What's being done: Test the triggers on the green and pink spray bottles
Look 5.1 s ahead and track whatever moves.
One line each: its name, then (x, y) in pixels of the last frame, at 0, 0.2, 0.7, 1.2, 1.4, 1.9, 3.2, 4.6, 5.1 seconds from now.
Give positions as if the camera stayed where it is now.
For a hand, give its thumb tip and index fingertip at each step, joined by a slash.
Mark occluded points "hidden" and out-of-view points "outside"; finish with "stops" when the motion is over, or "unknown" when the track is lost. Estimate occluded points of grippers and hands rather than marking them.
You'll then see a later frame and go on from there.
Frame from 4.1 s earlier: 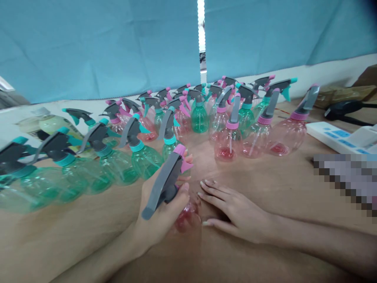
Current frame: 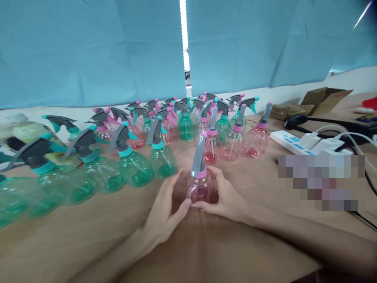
pink spray bottle: (201, 184) (195, 172) (187, 158) (185, 153) (185, 152) (186, 148) stops
pink spray bottle: (211, 145) (211, 145) (211, 145) (211, 145) (211, 145) (211, 145) (204, 189) (178, 199) (177, 198)
left hand: (188, 198)/(183, 171) (174, 201)/(180, 189) (180, 207)/(187, 195) (179, 207)/(186, 194) (179, 207)/(186, 193) (178, 203)/(185, 191) (207, 178)/(201, 151) (182, 177)/(183, 181) (183, 179)/(190, 174)
right hand: (195, 205)/(201, 168) (193, 187)/(201, 159) (186, 167)/(194, 145) (187, 161)/(193, 142) (186, 161)/(193, 140) (215, 146)/(222, 137) (201, 191)/(207, 182) (200, 220)/(192, 190) unknown

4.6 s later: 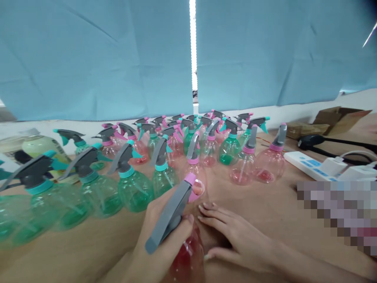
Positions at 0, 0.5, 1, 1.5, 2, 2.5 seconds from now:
pink spray bottle: (184, 248) (183, 248) (184, 241) (181, 241) (182, 238) (183, 237)
left hand: (190, 211)/(190, 217) (190, 215)/(199, 209) (188, 213)/(192, 215) (186, 213)/(190, 212) (189, 211)/(190, 205) (189, 210)/(191, 202)

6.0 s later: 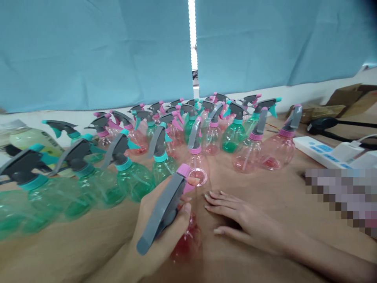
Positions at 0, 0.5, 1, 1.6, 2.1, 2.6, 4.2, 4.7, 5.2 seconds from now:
pink spray bottle: (181, 235) (181, 235) (178, 236) (175, 227) (176, 225) (176, 226) hidden hidden (176, 221)
left hand: (188, 204)/(195, 192) (189, 203)/(194, 188) (186, 206)/(182, 211) (181, 198)/(181, 200) (181, 196)/(179, 198) (182, 197)/(181, 195) unknown

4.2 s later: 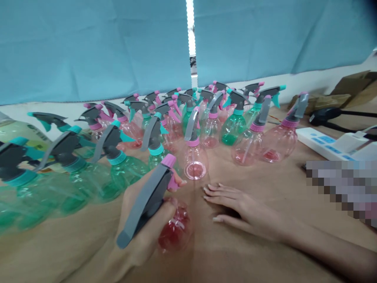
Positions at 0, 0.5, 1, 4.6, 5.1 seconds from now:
pink spray bottle: hidden hidden (172, 216) (267, 201) (231, 165)
right hand: (216, 223)/(203, 198) (216, 223)/(202, 201) (216, 223)/(202, 201) (272, 230)/(262, 180) (233, 180)/(237, 157)

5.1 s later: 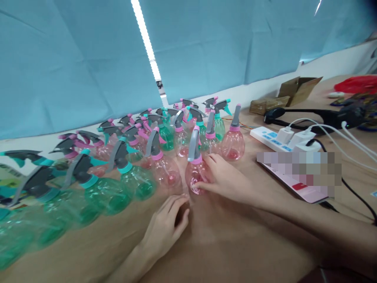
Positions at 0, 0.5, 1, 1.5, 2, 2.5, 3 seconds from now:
pink spray bottle: (197, 172) (189, 159) stops
pink spray bottle: (211, 146) (211, 146) (211, 146) (211, 146) (210, 149) (214, 161) (194, 213)
left hand: (184, 210)/(189, 201) (183, 208)/(189, 202) (183, 209)/(189, 202) (184, 210)/(190, 203) (184, 210)/(189, 202) (184, 210)/(190, 203) (181, 219)/(178, 194)
right hand: (194, 185)/(197, 165) (190, 167)/(191, 149) (188, 165)/(189, 149) (215, 162)/(218, 152) (207, 151)/(214, 137) (211, 164)/(218, 148) (194, 219)/(203, 192)

